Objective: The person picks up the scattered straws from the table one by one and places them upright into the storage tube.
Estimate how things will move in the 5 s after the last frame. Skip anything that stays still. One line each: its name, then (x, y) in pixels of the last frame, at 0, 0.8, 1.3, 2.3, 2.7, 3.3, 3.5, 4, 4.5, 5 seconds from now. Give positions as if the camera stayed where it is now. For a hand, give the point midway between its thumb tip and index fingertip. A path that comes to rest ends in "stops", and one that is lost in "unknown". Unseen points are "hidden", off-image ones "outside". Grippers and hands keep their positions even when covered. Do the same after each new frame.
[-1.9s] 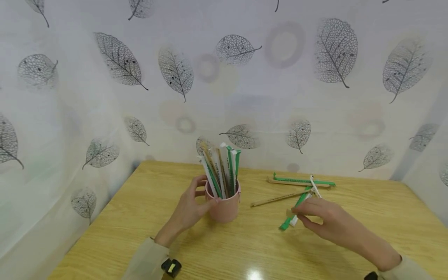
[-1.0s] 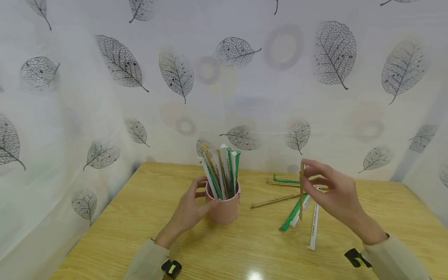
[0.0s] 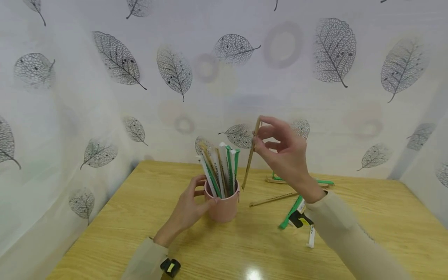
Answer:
brown paper-wrapped straw: (251, 156) (237, 176) (237, 183) hidden hidden hidden hidden hidden hidden hidden
brown paper-wrapped straw: (280, 198) (280, 198) (280, 198) (280, 198) (280, 197) (284, 199) (288, 194) (290, 187) (282, 174) (265, 163)
right hand: (258, 132) (238, 156) (237, 168) (298, 184) (300, 189) (304, 181) (306, 170) (296, 160) (288, 152) (272, 137)

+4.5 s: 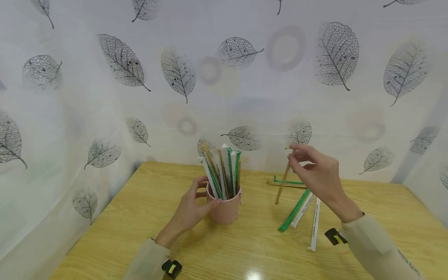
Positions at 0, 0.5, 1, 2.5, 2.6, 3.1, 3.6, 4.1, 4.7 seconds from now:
brown paper-wrapped straw: (285, 176) (268, 164) (245, 160) (238, 180) stops
green paper-wrapped straw: (295, 210) (295, 210) (295, 210) (295, 210) (295, 210) (295, 210) (298, 205) (297, 182) (300, 178)
right hand: (290, 154) (275, 139) (251, 136) (255, 184) (262, 194) (286, 230) (281, 232) (295, 185) (310, 159)

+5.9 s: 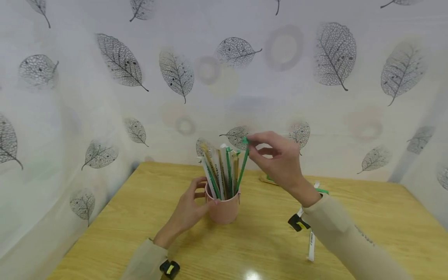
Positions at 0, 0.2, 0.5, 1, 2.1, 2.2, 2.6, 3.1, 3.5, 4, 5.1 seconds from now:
green paper-wrapped straw: (243, 168) (240, 177) (237, 182) (239, 179) (239, 179) (239, 179) (239, 179) (239, 179) (239, 179) (239, 179) hidden
white paper-wrapped straw: (312, 243) (312, 243) (312, 243) (312, 243) (312, 243) (316, 217) (312, 216) (299, 206) (297, 201) (269, 175) (239, 178)
right hand: (248, 145) (243, 155) (238, 170) (242, 170) (309, 251) (306, 250) (294, 244) (289, 205) (287, 181) (275, 152) (243, 163)

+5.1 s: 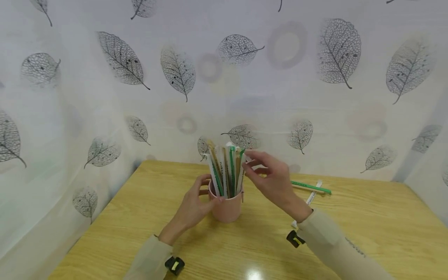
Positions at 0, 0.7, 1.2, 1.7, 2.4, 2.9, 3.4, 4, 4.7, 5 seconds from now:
white paper-wrapped straw: (309, 201) (309, 201) (309, 201) (298, 219) (297, 203) (319, 185) (321, 186) (318, 186) (320, 178) (322, 185)
right hand: (245, 162) (239, 169) (269, 188) (298, 222) (297, 208) (324, 176) (333, 166) (325, 167) (336, 159) (346, 166)

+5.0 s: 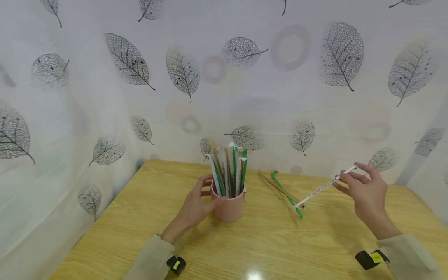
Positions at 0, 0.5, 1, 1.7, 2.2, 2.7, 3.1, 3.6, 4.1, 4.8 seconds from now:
white paper-wrapped straw: (324, 187) (325, 187) (286, 157) (247, 173) hidden hidden hidden hidden hidden hidden
brown paper-wrapped straw: (281, 190) (281, 190) (281, 190) hidden hidden (279, 193) (278, 192) (307, 179) (305, 166) (274, 149)
right hand: (348, 168) (351, 169) (304, 130) (250, 155) (257, 169) (297, 207) (302, 206) (318, 178) (318, 154) (282, 120)

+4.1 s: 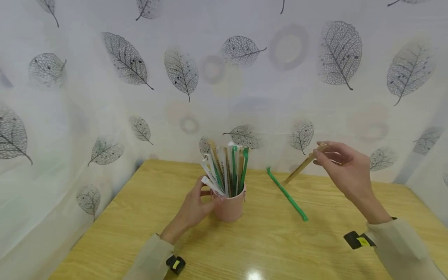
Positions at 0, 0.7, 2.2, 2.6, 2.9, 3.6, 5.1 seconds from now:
brown paper-wrapped straw: (304, 165) (272, 148) (241, 178) stops
green paper-wrapped straw: (286, 194) (286, 194) (286, 194) (286, 194) (286, 194) (287, 194) (318, 187)
right hand: (317, 153) (281, 119) (243, 169) (247, 171) (262, 178) (302, 217) (339, 178)

